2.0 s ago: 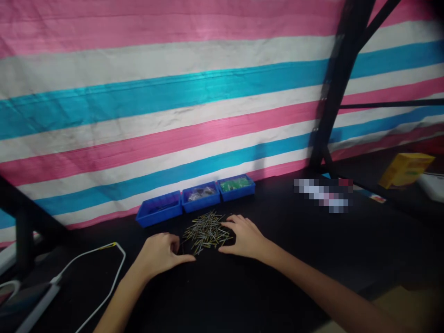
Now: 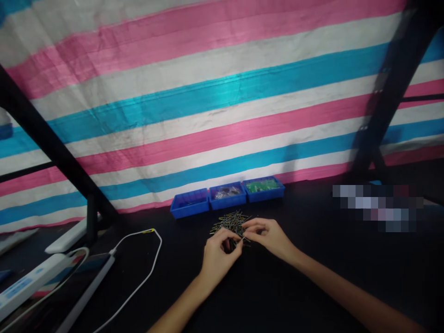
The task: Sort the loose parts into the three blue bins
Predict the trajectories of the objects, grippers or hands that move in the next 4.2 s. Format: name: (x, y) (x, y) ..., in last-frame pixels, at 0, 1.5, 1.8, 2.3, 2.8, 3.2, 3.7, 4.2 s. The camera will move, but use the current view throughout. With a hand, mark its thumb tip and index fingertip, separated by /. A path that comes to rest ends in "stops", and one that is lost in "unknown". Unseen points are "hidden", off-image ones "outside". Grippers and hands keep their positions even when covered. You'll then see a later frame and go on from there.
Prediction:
thin metal nail: (242, 238) (186, 207) hidden hidden hidden hidden hidden hidden
thin metal nail: (273, 253) (273, 253) (273, 253) (273, 253) (278, 248) (265, 243) (249, 230) hidden
left hand: (241, 243)/(241, 242) (186, 208)/(188, 206) (183, 207)/(184, 202) (194, 210)/(194, 202) (236, 255)/(232, 258) (239, 242)/(237, 251) (238, 240)/(238, 241) (244, 247)/(242, 247)
right hand: (245, 235)/(241, 228) (255, 226)/(253, 225) (255, 230)/(253, 230) (261, 224)/(261, 222) (282, 259)/(274, 245) (267, 249)/(264, 245) (251, 232)/(246, 231) (243, 241)/(241, 242)

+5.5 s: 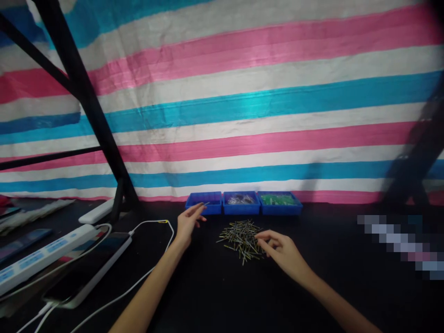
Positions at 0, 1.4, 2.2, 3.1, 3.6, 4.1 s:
left hand: (204, 208)/(204, 204) (247, 262)/(241, 263) (247, 256)/(248, 253) (258, 257)/(258, 258) (255, 250)/(255, 248) (250, 242)/(252, 245)
right hand: (259, 240)/(255, 239) (271, 245)/(270, 242) (273, 252)/(268, 252) (260, 255)/(256, 252) (261, 246)/(259, 244) (259, 242)/(257, 244)

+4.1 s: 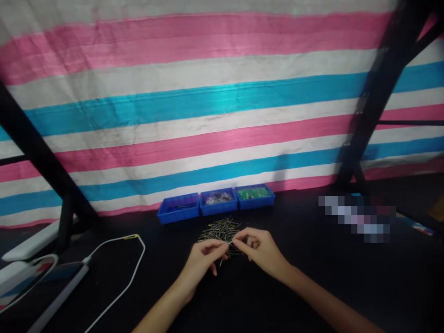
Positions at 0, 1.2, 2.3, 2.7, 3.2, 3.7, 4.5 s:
left hand: (227, 244)/(230, 246) (188, 218)/(192, 216) (217, 238)/(214, 244) (216, 238)/(217, 241) (218, 247)/(212, 243) (215, 242)/(211, 231) (221, 246)/(221, 235)
right hand: (235, 242)/(234, 244) (238, 238)/(237, 241) (240, 242)/(236, 244) (240, 247)/(237, 244) (237, 263)/(235, 237) (239, 254)/(237, 238) (242, 251)/(238, 240)

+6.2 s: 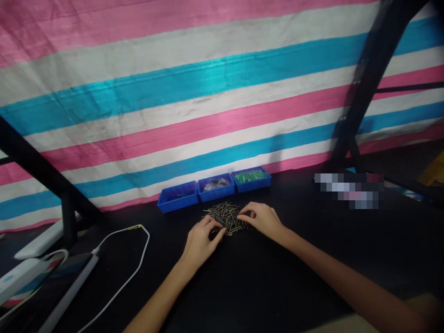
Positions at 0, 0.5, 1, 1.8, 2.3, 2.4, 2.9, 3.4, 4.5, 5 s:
thin metal nail: hidden (237, 214) (229, 228) (225, 223) (230, 221) (229, 227) (190, 194) hidden hidden hidden
left hand: (224, 229)/(224, 230) (226, 231)/(226, 228) (228, 232)/(230, 225) (222, 225)/(223, 221) (229, 225)/(230, 224) (231, 229)/(232, 227) (191, 197)/(191, 193) (206, 196)/(205, 194) (229, 224)/(229, 221) (260, 248)/(261, 246)
right hand: (239, 217)/(241, 217) (239, 214)/(243, 213) (229, 225)/(229, 226) (229, 227)/(224, 229) (231, 220)/(233, 223) (229, 223)/(231, 226) (234, 216)/(233, 216) (239, 219)/(239, 208) (249, 215)/(246, 213) (247, 212)/(239, 211)

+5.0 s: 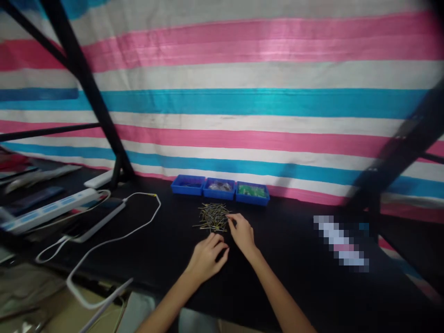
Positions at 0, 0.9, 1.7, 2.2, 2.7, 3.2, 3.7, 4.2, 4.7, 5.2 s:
thin metal nail: hidden (227, 216) (210, 185) (207, 185) (211, 186) (189, 182) hidden hidden hidden hidden
left hand: (226, 249)/(228, 248) (227, 257)/(229, 259) (208, 190)/(212, 189) (207, 184)/(209, 184) (212, 190)/(214, 188) (189, 182)/(189, 180) (195, 185)/(195, 182) (215, 196)/(217, 196) (213, 195)/(215, 195) (209, 191)/(213, 191)
right hand: (231, 219)/(226, 216) (227, 217)/(228, 213) (211, 183)/(212, 185) (208, 190)/(209, 190) (211, 184)/(212, 185) (217, 210)/(219, 205) (218, 226)/(220, 202) (219, 214)/(220, 208) (219, 207)/(221, 208) (218, 203)/(220, 205)

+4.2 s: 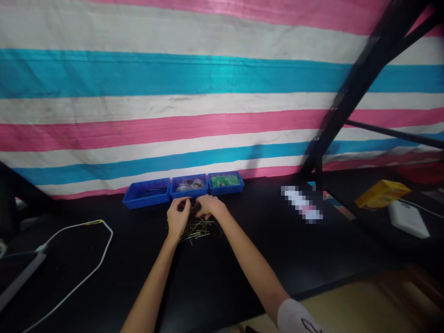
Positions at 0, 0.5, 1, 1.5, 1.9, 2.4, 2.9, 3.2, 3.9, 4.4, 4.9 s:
thin metal nail: hidden hidden (193, 206) (186, 195) (187, 196) (192, 198) (192, 197) (194, 198) (185, 196) (155, 191) hidden
left hand: (188, 201)/(190, 198) (185, 200)/(187, 198) (178, 197)/(183, 195) (185, 197)/(191, 197) (186, 198)/(189, 198) (191, 199)/(194, 200) (192, 200)/(192, 197) (195, 201)/(195, 200) (184, 197)/(185, 198) (157, 191)/(155, 191) (185, 219)/(178, 201)
right hand: (197, 219)/(196, 210) (196, 210)/(198, 211) (193, 207)/(196, 208) (186, 194)/(185, 198) (184, 198)/(178, 196) (186, 188)/(178, 187) (187, 188)/(183, 189) (187, 192)/(185, 193) (188, 200)/(188, 201) (192, 195)/(190, 190) (208, 222)/(201, 209)

